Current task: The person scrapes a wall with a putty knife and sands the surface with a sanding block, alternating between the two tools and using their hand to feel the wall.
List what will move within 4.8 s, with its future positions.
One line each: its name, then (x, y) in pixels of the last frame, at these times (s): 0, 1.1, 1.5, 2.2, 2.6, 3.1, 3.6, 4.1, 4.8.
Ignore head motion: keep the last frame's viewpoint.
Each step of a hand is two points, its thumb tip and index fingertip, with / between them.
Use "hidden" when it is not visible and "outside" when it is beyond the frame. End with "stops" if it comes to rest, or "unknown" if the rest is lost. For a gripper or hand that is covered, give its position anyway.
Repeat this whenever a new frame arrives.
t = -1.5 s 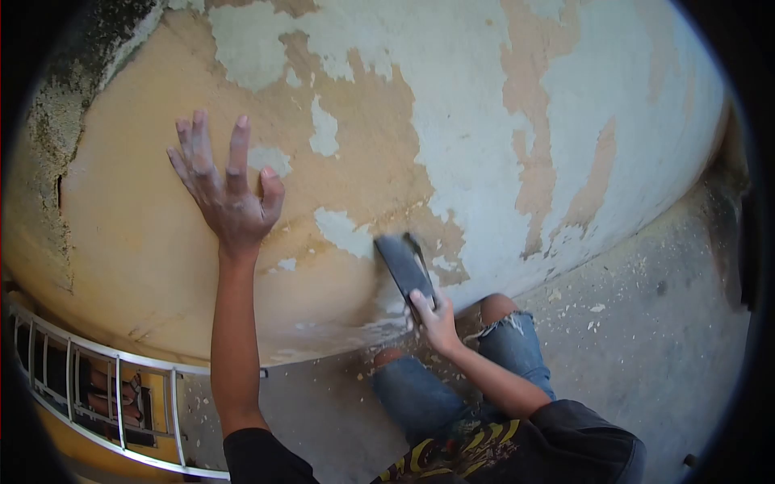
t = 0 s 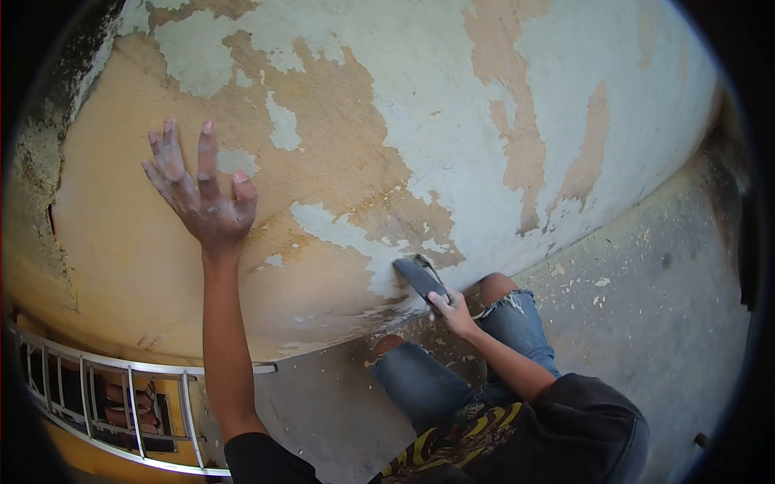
dark gray scraper tool: (423, 281) (425, 286) (434, 290) (436, 279) (445, 292) (430, 281) (437, 283) (436, 287) (426, 276)
right hand: (428, 291)/(425, 291) (434, 297)/(431, 298) (438, 297)/(437, 301) (443, 291)/(439, 297) (449, 298)/(447, 305) (438, 291)/(440, 301) (442, 294)/(443, 303) (442, 298)/(441, 304) (433, 284)/(432, 295)

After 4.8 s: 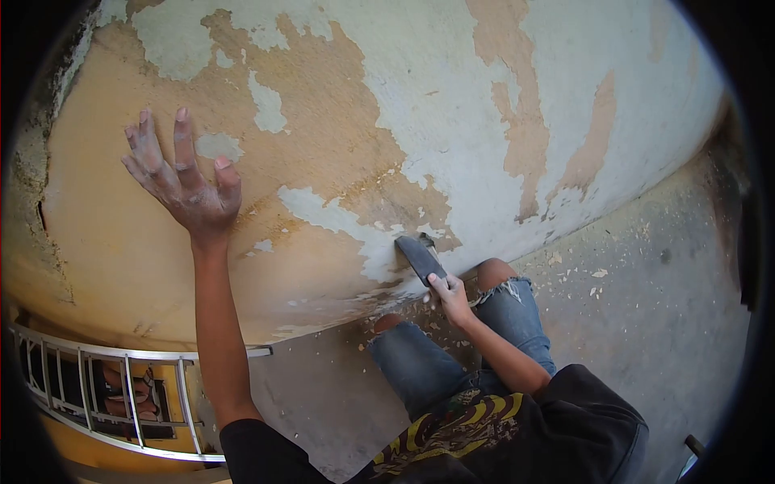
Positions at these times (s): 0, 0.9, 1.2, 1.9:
dark gray scraper tool: (421, 261) (396, 245) (389, 256) (352, 232)
left hand: (219, 153)/(184, 106) (211, 156)/(173, 116) (204, 152)/(169, 112) (206, 158)/(174, 117)
right hand: (428, 270)/(426, 281) (406, 258)/(406, 268) (397, 270)/(395, 276) (358, 250)/(363, 268)

